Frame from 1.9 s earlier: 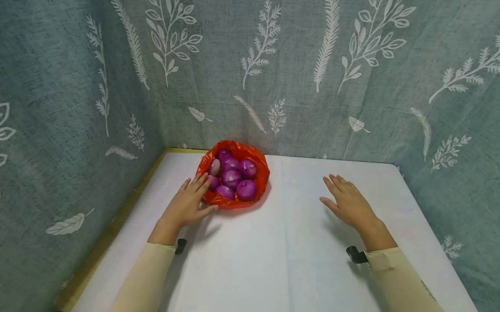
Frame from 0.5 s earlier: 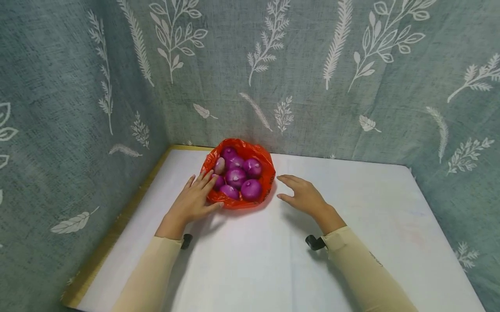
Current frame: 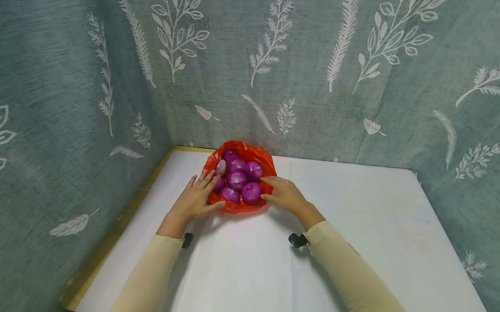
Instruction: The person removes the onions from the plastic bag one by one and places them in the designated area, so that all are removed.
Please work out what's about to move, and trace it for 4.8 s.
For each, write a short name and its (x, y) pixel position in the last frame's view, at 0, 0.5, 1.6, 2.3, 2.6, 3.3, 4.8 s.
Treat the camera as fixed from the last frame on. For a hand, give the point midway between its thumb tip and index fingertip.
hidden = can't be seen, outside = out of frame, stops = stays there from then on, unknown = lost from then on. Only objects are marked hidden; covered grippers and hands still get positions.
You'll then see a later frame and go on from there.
purple onion: (252, 193) (251, 194) (254, 194) (259, 189) (265, 187) (281, 181) (298, 180)
right hand: (254, 187) (246, 190) (247, 190) (253, 186) (259, 183) (276, 177) (294, 176)

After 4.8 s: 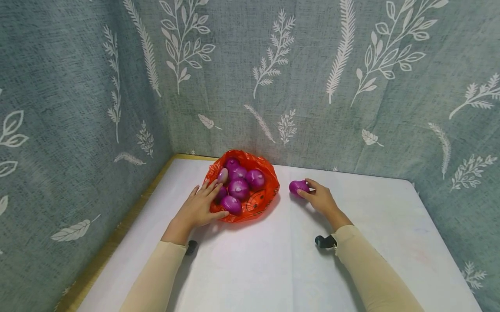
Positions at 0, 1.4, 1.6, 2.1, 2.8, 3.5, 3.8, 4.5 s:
right hand: (294, 184) (292, 188) (292, 188) (294, 188) (295, 187) (294, 183) (289, 181) (267, 182)

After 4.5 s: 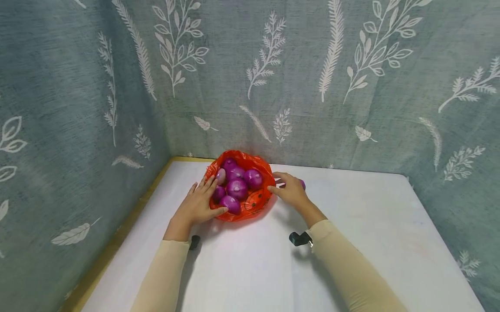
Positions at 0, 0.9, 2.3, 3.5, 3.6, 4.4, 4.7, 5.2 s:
purple onion: (230, 205) (230, 205) (229, 204) (233, 204) (235, 203) (249, 198) (254, 196) (265, 193)
right hand: (263, 180) (238, 190) (224, 200) (228, 200) (230, 200) (244, 195) (249, 192) (260, 189)

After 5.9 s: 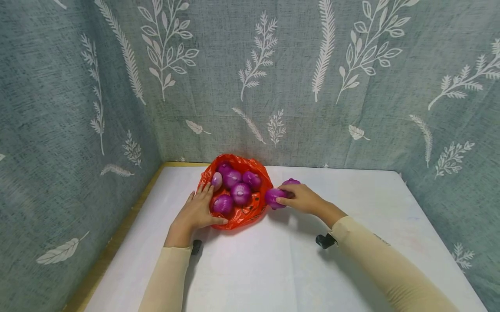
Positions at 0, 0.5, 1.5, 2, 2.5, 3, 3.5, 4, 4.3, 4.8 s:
purple onion: (276, 198) (285, 197) (306, 192) (312, 190) (315, 190) (317, 188) stops
right hand: (269, 196) (278, 194) (299, 189) (305, 185) (308, 185) (310, 184) stops

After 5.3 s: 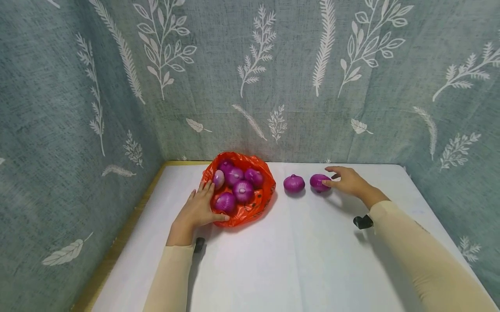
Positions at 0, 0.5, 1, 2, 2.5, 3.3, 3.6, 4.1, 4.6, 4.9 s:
right hand: (317, 175) (307, 171) (287, 173) (251, 187) (237, 190) (223, 197) (220, 201) (217, 202) stops

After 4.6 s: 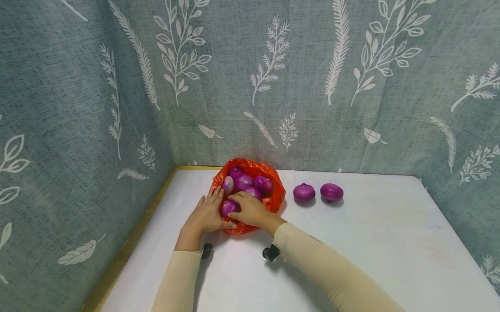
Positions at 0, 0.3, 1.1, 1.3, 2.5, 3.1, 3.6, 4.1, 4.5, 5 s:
purple onion: (231, 209) (232, 209) (234, 211) (235, 211) (250, 210) (258, 208) (267, 206) (277, 203) (283, 201) (293, 199)
right hand: (223, 205) (223, 205) (226, 207) (227, 207) (245, 203) (254, 200) (264, 199) (274, 195) (280, 194) (290, 192)

